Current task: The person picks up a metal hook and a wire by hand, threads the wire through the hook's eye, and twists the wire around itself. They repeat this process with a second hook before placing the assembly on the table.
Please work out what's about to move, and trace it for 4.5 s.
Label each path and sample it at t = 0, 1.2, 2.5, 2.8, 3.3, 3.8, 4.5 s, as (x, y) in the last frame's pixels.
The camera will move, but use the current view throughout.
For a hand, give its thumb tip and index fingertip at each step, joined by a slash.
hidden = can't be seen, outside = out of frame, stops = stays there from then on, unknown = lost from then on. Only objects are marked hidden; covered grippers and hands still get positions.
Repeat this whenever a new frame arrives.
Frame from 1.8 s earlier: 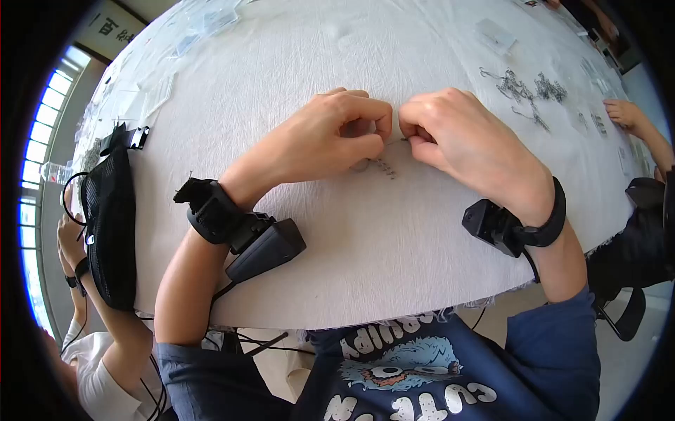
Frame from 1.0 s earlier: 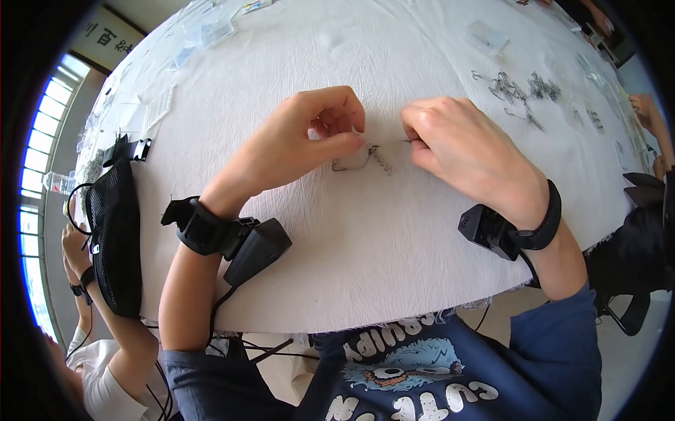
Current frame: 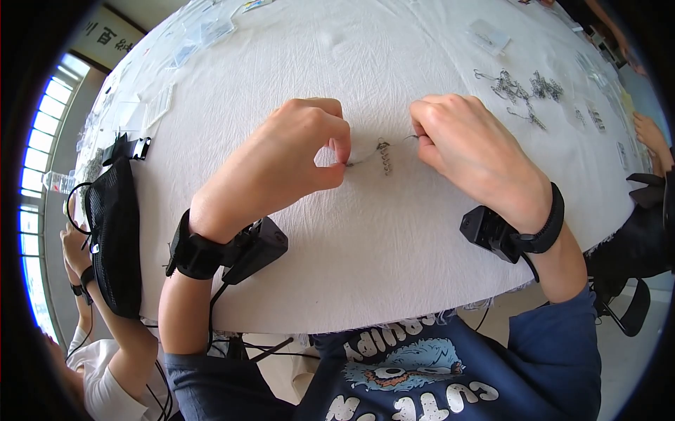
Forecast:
tangled bunch of metal hooks and wire: (384, 155) (380, 147) (388, 146) (389, 147) (392, 151) (385, 146) (368, 140)
left hand: (335, 165)/(336, 156) (332, 164)/(332, 161) (333, 165)/(333, 158) (332, 167)/(332, 159) (334, 168)/(331, 164) (336, 179)/(332, 175) (358, 135)/(353, 144)
right hand: (429, 132)/(433, 134) (384, 157)/(388, 144) (383, 146)/(398, 140) (382, 149)/(397, 142) (406, 159)/(412, 146) (406, 161)/(417, 159) (382, 152)/(398, 148)

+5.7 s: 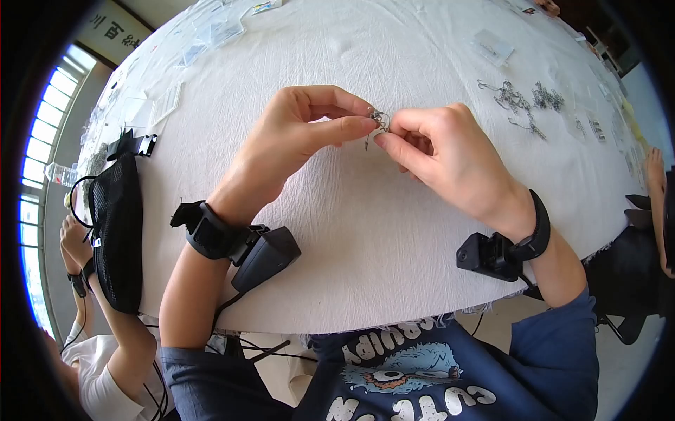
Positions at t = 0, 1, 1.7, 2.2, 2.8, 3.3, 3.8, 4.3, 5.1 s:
tangled bunch of metal hooks and wire: (378, 123) (371, 131) (370, 132) (370, 128) (369, 138) (370, 144) (369, 147) (370, 147) (364, 144)
right hand: (386, 140)/(395, 149) (377, 146)/(396, 162) (380, 145)/(394, 159) (373, 146)/(384, 153) (391, 105)/(377, 116) (386, 107)/(375, 119) (383, 114)/(376, 119) stops

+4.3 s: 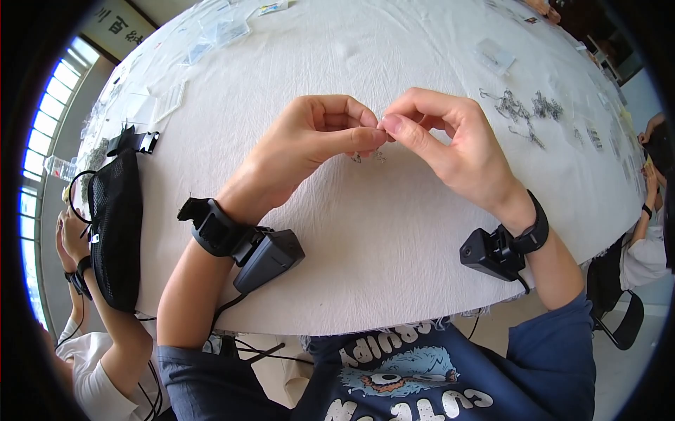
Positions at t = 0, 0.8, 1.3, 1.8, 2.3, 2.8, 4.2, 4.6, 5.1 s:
tangled bunch of metal hooks and wire: (376, 152) (370, 148) (376, 146) (372, 137) (375, 142) (371, 140) (377, 154) (375, 156) (383, 163)
clear plastic compartment box with lid: (161, 103) (161, 103) (161, 103) (150, 106) (217, 76) (337, 59) (524, 65) (546, 85) (532, 75)
left hand: (377, 136)/(379, 135) (376, 131)/(376, 135) (383, 126)/(374, 121) (207, 85)/(189, 87) (279, 88)/(267, 90) (371, 112)/(361, 119) (373, 145)/(358, 162) (372, 143)/(356, 164) (379, 154)/(365, 170)
right hand: (388, 123)/(386, 129) (388, 123)/(387, 124) (378, 145)/(388, 150) (379, 151)/(396, 158) (377, 154)/(396, 164) (378, 151)/(394, 156) (488, 51)/(496, 51) (530, 76)/(534, 79) (433, 84)/(436, 83)

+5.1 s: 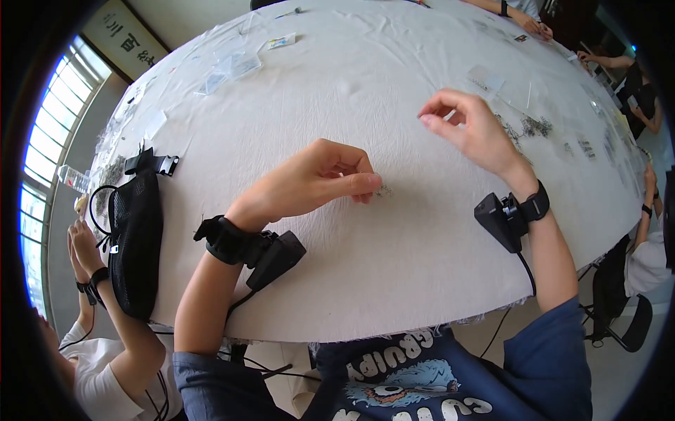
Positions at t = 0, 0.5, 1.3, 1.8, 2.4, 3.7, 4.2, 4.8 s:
tangled bunch of metal hooks and wire: (382, 191) (371, 196) (361, 168) (361, 168) (353, 166) (358, 172) (354, 178) (350, 178)
left hand: (377, 183)/(367, 197) (376, 185)/(360, 194) (362, 168)/(358, 171) (358, 169)/(358, 172) (353, 167)/(353, 169) (354, 170)/(348, 168) stops
right hand: (424, 119)/(427, 117) (377, 201)/(384, 197) (381, 180)/(379, 169) (382, 181)/(370, 168) (379, 179)/(376, 177) (387, 166)/(386, 169) (387, 158)/(384, 165) (386, 158)/(385, 165)

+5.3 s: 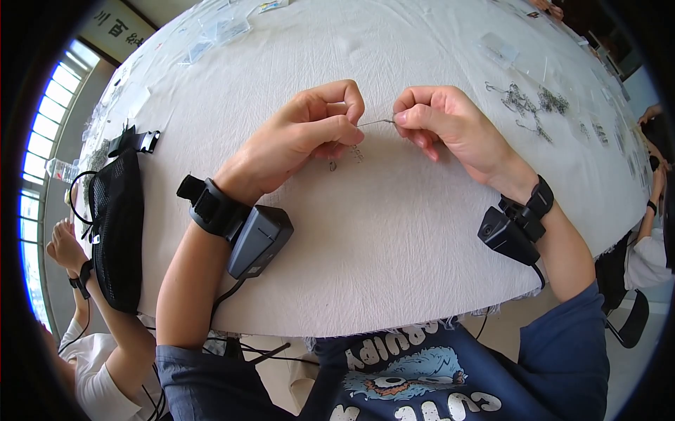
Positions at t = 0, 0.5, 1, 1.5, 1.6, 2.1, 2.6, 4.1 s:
tangled bunch of metal hooks and wire: (358, 142) (362, 142) (365, 141) (365, 138) (364, 137) (362, 132) (360, 127) (376, 143)
left hand: (356, 133)/(348, 131) (361, 134)/(352, 135) (366, 138)/(353, 136) (369, 140)/(358, 129) (370, 140)/(359, 129) (368, 142)/(361, 129) (361, 122)/(359, 122) (370, 128)/(371, 128)
right hand: (396, 115)/(393, 127) (397, 114)/(395, 128) (398, 115)/(396, 129) (405, 109)/(399, 121) (404, 109)/(398, 121) (408, 104)/(405, 117) (409, 104)/(408, 119) (400, 119)/(394, 114)

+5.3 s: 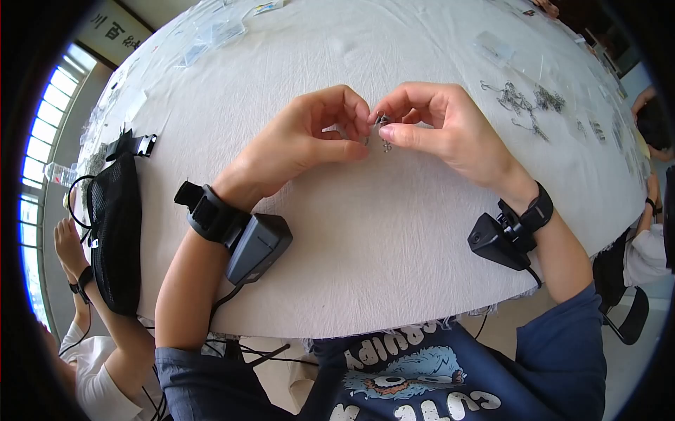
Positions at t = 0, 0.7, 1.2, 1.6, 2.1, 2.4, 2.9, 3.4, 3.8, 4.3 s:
tangled bunch of metal hooks and wire: (382, 129) (382, 130) (382, 132) (380, 137) (382, 133) (390, 123) (393, 121) (393, 157) (390, 158) (393, 152)
left hand: (360, 155)/(367, 130) (365, 152)/(371, 133) (365, 153)/(373, 135) (364, 155)/(375, 136) (368, 149)/(376, 133) (367, 149)/(374, 133) (365, 144)/(373, 128) stops
right hand: (386, 132)/(374, 125) (384, 130)/(374, 123) (383, 131)/(374, 124) (381, 134)/(375, 128) (385, 131)/(376, 123) (392, 118)/(383, 112) (395, 116)/(386, 107) (387, 138)/(384, 127) (383, 146)/(384, 141) (384, 134)/(383, 135)

